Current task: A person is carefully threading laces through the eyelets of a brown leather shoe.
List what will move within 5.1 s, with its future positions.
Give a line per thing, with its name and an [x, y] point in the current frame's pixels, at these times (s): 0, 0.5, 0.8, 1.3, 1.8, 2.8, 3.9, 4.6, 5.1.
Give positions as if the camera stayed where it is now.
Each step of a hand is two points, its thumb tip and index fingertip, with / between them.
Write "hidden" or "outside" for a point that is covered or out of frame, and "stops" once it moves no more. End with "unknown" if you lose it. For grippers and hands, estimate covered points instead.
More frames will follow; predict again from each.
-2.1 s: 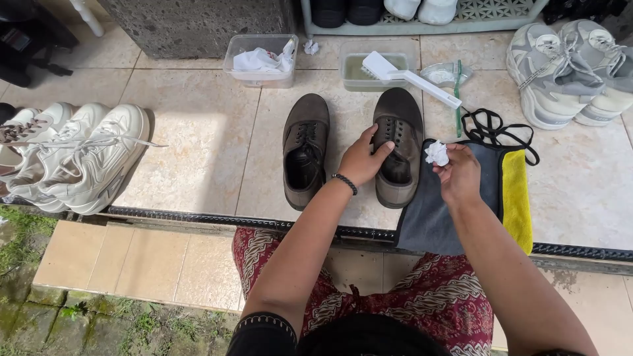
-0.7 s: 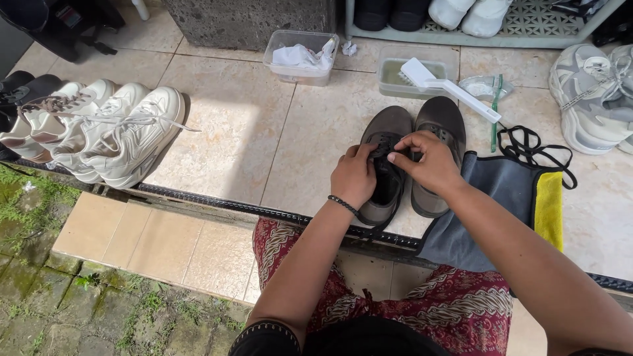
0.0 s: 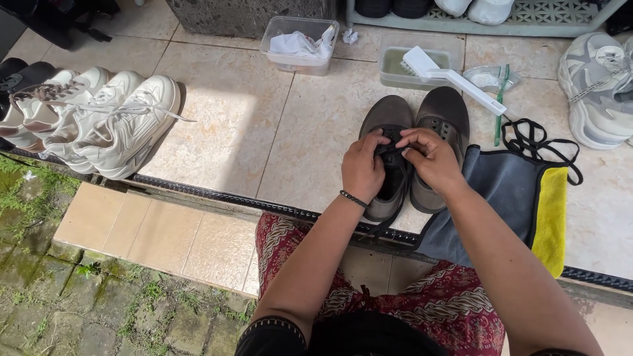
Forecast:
left hand: [375, 155]/[385, 143] [393, 145]/[395, 141] [389, 144]/[393, 140] [395, 146]/[395, 139] [392, 145]/[394, 142] [386, 149]/[388, 151] [372, 150]/[380, 128] [360, 148]/[366, 140] [356, 150]/[367, 141]
right hand: [406, 149]/[399, 142] [407, 142]/[409, 140] [398, 154]/[406, 144] [412, 142]/[412, 136] [408, 138]/[408, 134] [420, 134]/[416, 134] [415, 137]/[413, 118] [425, 130]/[422, 130] [408, 133]/[402, 132]

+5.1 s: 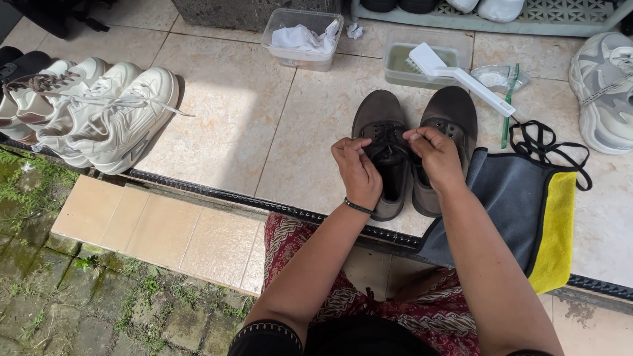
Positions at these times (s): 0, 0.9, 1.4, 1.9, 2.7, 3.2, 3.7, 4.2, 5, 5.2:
left hand: [358, 150]/[370, 141] [347, 149]/[339, 143] [331, 157]/[332, 152] [368, 156]/[373, 145] [384, 157]/[374, 149] [371, 156]/[374, 153] [384, 152]/[388, 154] [380, 152]/[388, 151] [382, 151]/[385, 151] [381, 151]/[384, 156]
right hand: [412, 133]/[406, 132] [405, 147]/[407, 142] [402, 150]/[407, 144] [417, 132]/[420, 134] [409, 144]/[414, 140] [407, 148]/[411, 141] [408, 154]/[412, 147] [403, 160]/[406, 150] [402, 159]/[407, 151] [393, 166]/[405, 152]

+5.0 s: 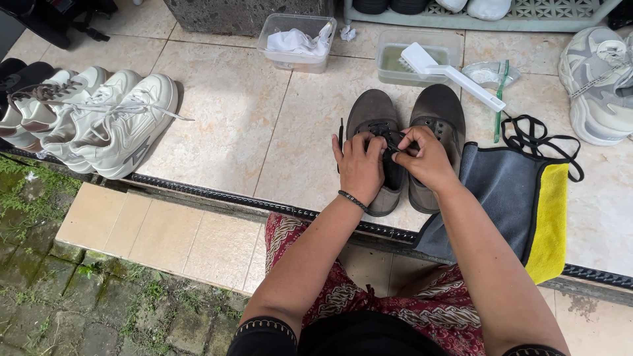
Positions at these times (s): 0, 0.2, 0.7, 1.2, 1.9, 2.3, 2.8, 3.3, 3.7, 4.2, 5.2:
left hand: [377, 148]/[380, 148] [375, 149]/[379, 153] [377, 155]/[378, 148] [389, 153]/[386, 145] [389, 154]/[376, 164] [375, 156]/[375, 156] [391, 168]/[381, 174] [370, 173]/[362, 175] [354, 161]/[353, 154] [362, 169]/[362, 158] [367, 154]/[357, 146]
right hand: [397, 156]/[401, 148] [388, 163]/[399, 148] [400, 148]/[404, 143] [402, 149]/[408, 142] [401, 149]/[407, 141] [402, 151]/[405, 142] [403, 150]/[406, 142] [402, 153]/[410, 140] [432, 139]/[426, 129] [401, 153]/[406, 140] [405, 153]/[399, 146]

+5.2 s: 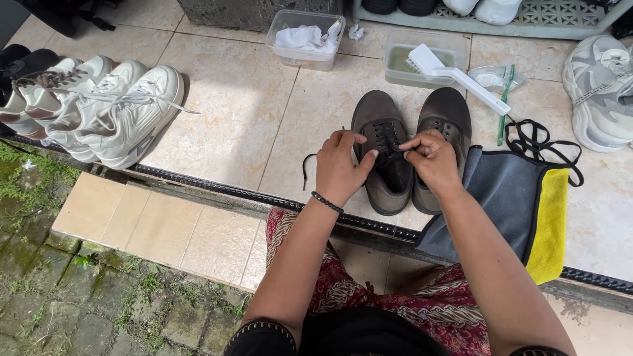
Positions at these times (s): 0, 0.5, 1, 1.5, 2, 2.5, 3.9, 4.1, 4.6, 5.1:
left hand: [373, 152]/[363, 144] [374, 157]/[371, 157] [370, 157]/[367, 162] [369, 158]/[364, 165] [372, 157]/[366, 162] [377, 150]/[373, 147] [369, 140]/[374, 140] stops
right hand: [409, 153]/[404, 145] [408, 153]/[408, 148] [410, 156]/[410, 150] [410, 160]/[407, 153] [403, 150]/[405, 146] [403, 148]/[401, 141] [404, 141]/[403, 142] [410, 130]/[406, 133] [411, 133]/[407, 137] [412, 135]/[412, 134]

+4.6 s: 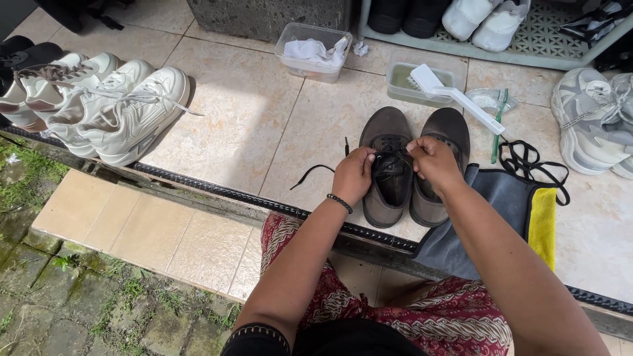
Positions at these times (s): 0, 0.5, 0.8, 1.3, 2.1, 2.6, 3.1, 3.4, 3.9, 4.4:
left hand: [372, 154]/[375, 154] [372, 154]/[375, 155] [372, 154]/[375, 155] [373, 154]/[375, 155] [372, 154]/[373, 157] [373, 153]/[374, 157] [402, 157]/[379, 156] [399, 165]/[378, 157] [398, 165]/[378, 157] [377, 159]/[374, 157]
right hand: [411, 147]/[407, 151] [412, 148]/[412, 147] [425, 144]/[423, 145] [413, 147]/[414, 148] [414, 148]/[414, 150] [412, 145]/[413, 150] [409, 152]/[412, 155] [405, 153]/[412, 157] [409, 149]/[409, 153] [418, 144]/[416, 148]

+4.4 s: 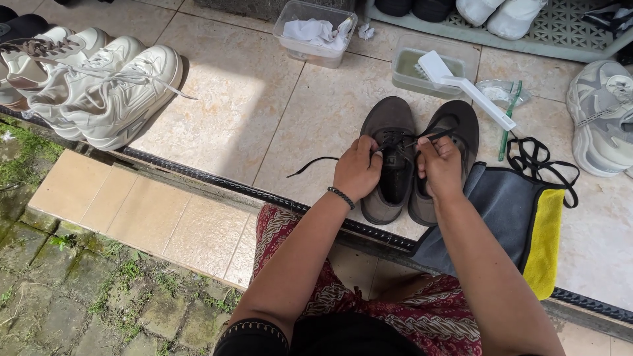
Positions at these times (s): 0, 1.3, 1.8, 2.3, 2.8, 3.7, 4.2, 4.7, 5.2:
left hand: [378, 152]/[375, 151] [377, 155]/[375, 154] [377, 156]/[375, 153] [383, 159]/[379, 153] [384, 162]/[384, 157] [376, 142]/[373, 130] [370, 125]/[373, 125] [378, 152]/[381, 145] [372, 131]/[374, 138]
right hand: [422, 138]/[419, 142] [404, 157]/[403, 154] [397, 164]/[397, 157] [408, 145]/[416, 130] [411, 158]/[411, 144] [409, 168]/[411, 147] stops

